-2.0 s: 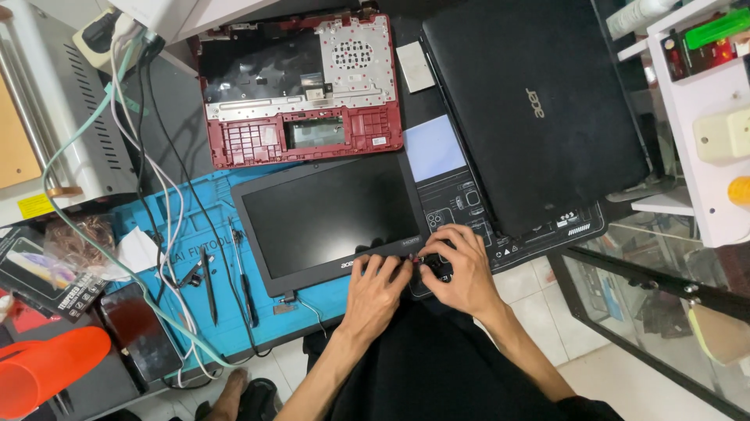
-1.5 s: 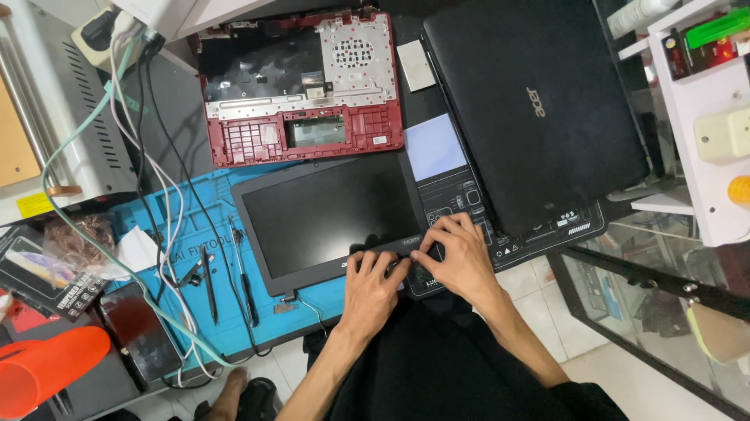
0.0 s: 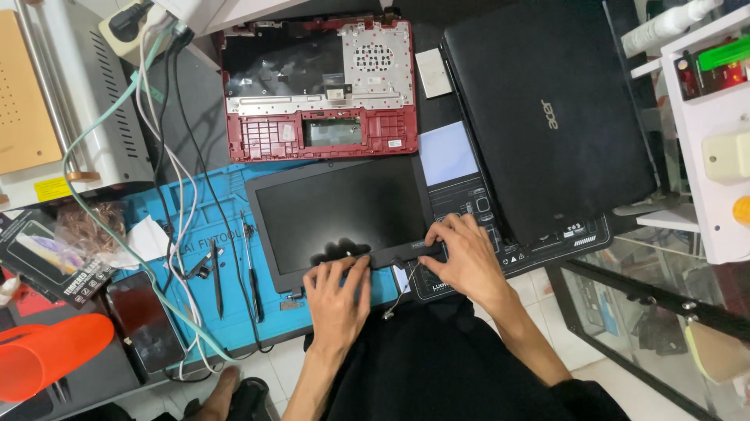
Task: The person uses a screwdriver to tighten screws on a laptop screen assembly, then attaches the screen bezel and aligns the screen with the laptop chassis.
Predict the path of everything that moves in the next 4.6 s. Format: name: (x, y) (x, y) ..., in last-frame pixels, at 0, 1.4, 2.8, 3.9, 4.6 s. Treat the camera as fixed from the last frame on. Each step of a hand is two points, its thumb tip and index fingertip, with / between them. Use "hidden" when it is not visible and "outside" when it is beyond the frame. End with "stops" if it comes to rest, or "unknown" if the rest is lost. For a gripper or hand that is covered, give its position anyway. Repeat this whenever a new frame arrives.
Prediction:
black Acer laptop screen assembly: (340, 216) (342, 213) (355, 220) (355, 220) (326, 199)
red laptop palmrest with metal keyboard backplate: (319, 90) (319, 90) (340, 125) (397, 247) (410, 267)
left hand: (368, 274)/(367, 256) (292, 255)/(266, 236) (258, 193)/(255, 189) (305, 315)/(305, 301) (284, 268)/(250, 249)
right hand: (422, 262)/(432, 246) (419, 227)/(429, 186) (433, 156)/(432, 141) (476, 236)/(467, 213) (488, 249)/(475, 231)

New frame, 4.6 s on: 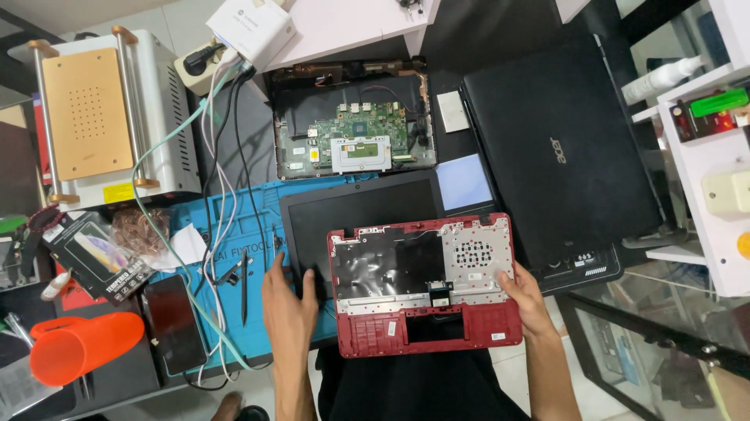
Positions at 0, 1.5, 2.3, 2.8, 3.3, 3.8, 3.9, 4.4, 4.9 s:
black Acer laptop screen assembly: (352, 214) (335, 227) (326, 279) (290, 219) (398, 267) (395, 259) (395, 259) (385, 275) (392, 240)
red laptop palmrest with metal keyboard backplate: (424, 287) (427, 309) (412, 231) (403, 255) (384, 235) (375, 229) (374, 227) (352, 219) (296, 216)
left hand: (310, 272)/(280, 252) (271, 257)/(261, 244) (294, 252)/(285, 240) (296, 249)/(286, 240) (281, 252)/(296, 250) (304, 249)/(296, 249) (302, 249)/(295, 249) (281, 260)/(281, 261) (237, 288)/(241, 285)
right hand: (500, 273)/(489, 256) (520, 278)/(502, 259) (488, 289)/(487, 252) (486, 237)/(468, 223) (451, 208)/(437, 199) (434, 198)/(450, 184) (432, 201)/(446, 187) (419, 176)/(424, 163) (409, 149)/(402, 144)

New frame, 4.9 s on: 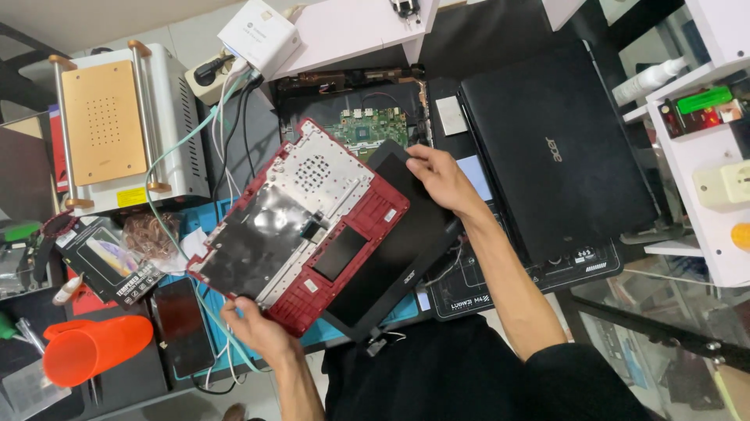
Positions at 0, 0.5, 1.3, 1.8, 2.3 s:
black Acer laptop screen assembly: (393, 251) (369, 240) (365, 239) (388, 227) (388, 227)
red laptop palmrest with metal keyboard backplate: (299, 228) (158, 282) (253, 282) (295, 283) (375, 263)
left hand: (241, 299)/(244, 296) (112, 396)/(117, 378) unknown
right hand: (408, 163)/(401, 158) (295, 202)/(283, 200) (308, 296)/(303, 291) (399, 221)/(385, 214) (444, 235)/(447, 217)

